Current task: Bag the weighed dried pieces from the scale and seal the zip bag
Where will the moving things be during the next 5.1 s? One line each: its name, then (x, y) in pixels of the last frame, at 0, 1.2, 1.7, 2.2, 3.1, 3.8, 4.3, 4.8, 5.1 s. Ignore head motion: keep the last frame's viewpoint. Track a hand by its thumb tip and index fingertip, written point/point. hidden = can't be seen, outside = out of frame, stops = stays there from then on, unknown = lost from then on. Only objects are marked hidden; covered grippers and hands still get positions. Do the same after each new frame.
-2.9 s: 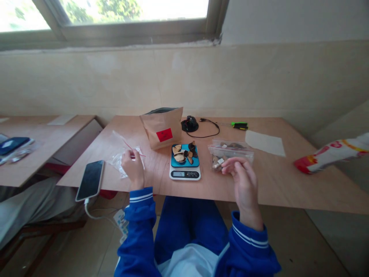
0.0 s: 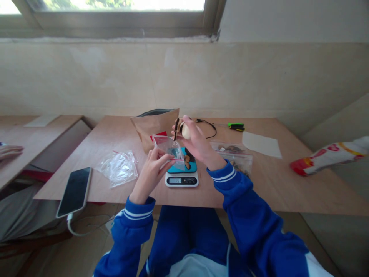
clear zip bag with red seal: (168, 150) (159, 152) (166, 156) (179, 160) (185, 161) (194, 170) (194, 172) (192, 176) (193, 171)
dried brown and tan pieces: (182, 130) (185, 156) (191, 149) (181, 140) (188, 168) (193, 175) (191, 178) (192, 183) (192, 178)
left hand: (173, 163)/(173, 161) (166, 158)/(167, 157) (173, 161)/(174, 160) (187, 165)/(188, 163) (192, 160)/(190, 156) (176, 162)/(180, 162) (174, 163)/(176, 163) (186, 170)/(186, 170) (186, 164)/(187, 165)
right hand: (182, 118)/(173, 123) (180, 161)/(180, 154) (186, 149)/(187, 145) (174, 143)/(175, 137) (195, 162)/(193, 153) (214, 162)/(208, 163) (217, 163)/(217, 159) (188, 162)/(188, 166) (205, 156)/(204, 152)

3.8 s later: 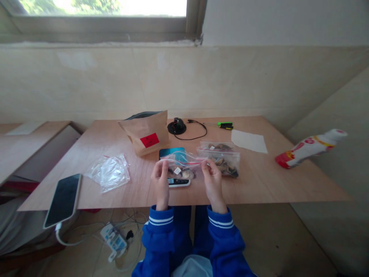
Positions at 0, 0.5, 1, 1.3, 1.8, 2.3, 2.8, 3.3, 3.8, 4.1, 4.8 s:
dried brown and tan pieces: (182, 174) (181, 177) (181, 182) (181, 177) (180, 172) (182, 175) (184, 180) (182, 179) (181, 181) (181, 180) (182, 178)
left hand: (165, 162)/(170, 163) (164, 164)/(166, 164) (175, 169)/(176, 169) (175, 164)/(177, 164) (161, 160)/(162, 162) (163, 159)/(164, 163) (163, 160)/(164, 162) (158, 165)/(160, 167) (163, 167)/(164, 172) (165, 168)/(167, 171) (166, 168)/(167, 172)
right hand: (201, 161)/(197, 162) (205, 161)/(206, 157) (176, 162)/(176, 166) (192, 155)/(191, 151) (199, 158)/(201, 158) (203, 159)/(202, 160) (205, 160)/(202, 161) (206, 162)/(201, 164) (199, 164)/(195, 166) (199, 165)/(194, 167) (203, 165)/(196, 168)

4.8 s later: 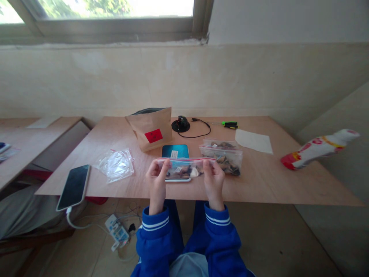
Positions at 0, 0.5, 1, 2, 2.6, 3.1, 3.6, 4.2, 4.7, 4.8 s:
left hand: (168, 161)/(169, 165) (175, 165)/(175, 164) (173, 165)/(173, 165) (181, 168)/(182, 168) (180, 167)/(180, 167) (183, 170)/(183, 169) (184, 170)/(183, 170) (171, 164)/(176, 168) (164, 163)/(173, 170) (165, 164)/(172, 168)
right hand: (204, 160)/(198, 163) (196, 165)/(195, 166) (197, 164)/(193, 166) (192, 168)/(191, 170) (191, 166)/(190, 168) (187, 169)/(186, 169) (189, 168)/(187, 171) (192, 165)/(191, 167) stops

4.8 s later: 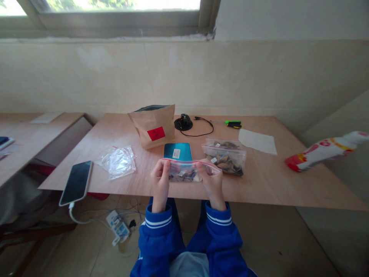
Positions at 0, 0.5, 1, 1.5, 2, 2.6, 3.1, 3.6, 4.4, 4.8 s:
clear zip bag with red seal: (184, 172) (188, 174) (188, 175) (185, 173) (184, 175) (185, 178) (187, 180) (186, 179) (184, 167) (222, 160)
dried brown and tan pieces: (184, 176) (188, 178) (188, 178) (185, 178) (184, 179) (185, 182) (187, 184) (186, 183) (184, 173) (218, 167)
left hand: (169, 162)/(175, 167) (186, 170)/(186, 168) (186, 170)/(186, 168) (175, 163)/(174, 165) (165, 163)/(172, 171) (174, 166)/(181, 171) (178, 166)/(184, 169) (180, 165)/(179, 171) (156, 155)/(169, 165) (156, 153)/(166, 156)
right hand: (196, 163)/(193, 166) (190, 168)/(190, 168) (191, 168)/(190, 169) (199, 163)/(198, 165) (198, 166)/(197, 168) (194, 172)/(196, 177) (192, 173)/(194, 175) (189, 169)/(192, 174) (198, 168)/(202, 156) (235, 159)/(231, 163)

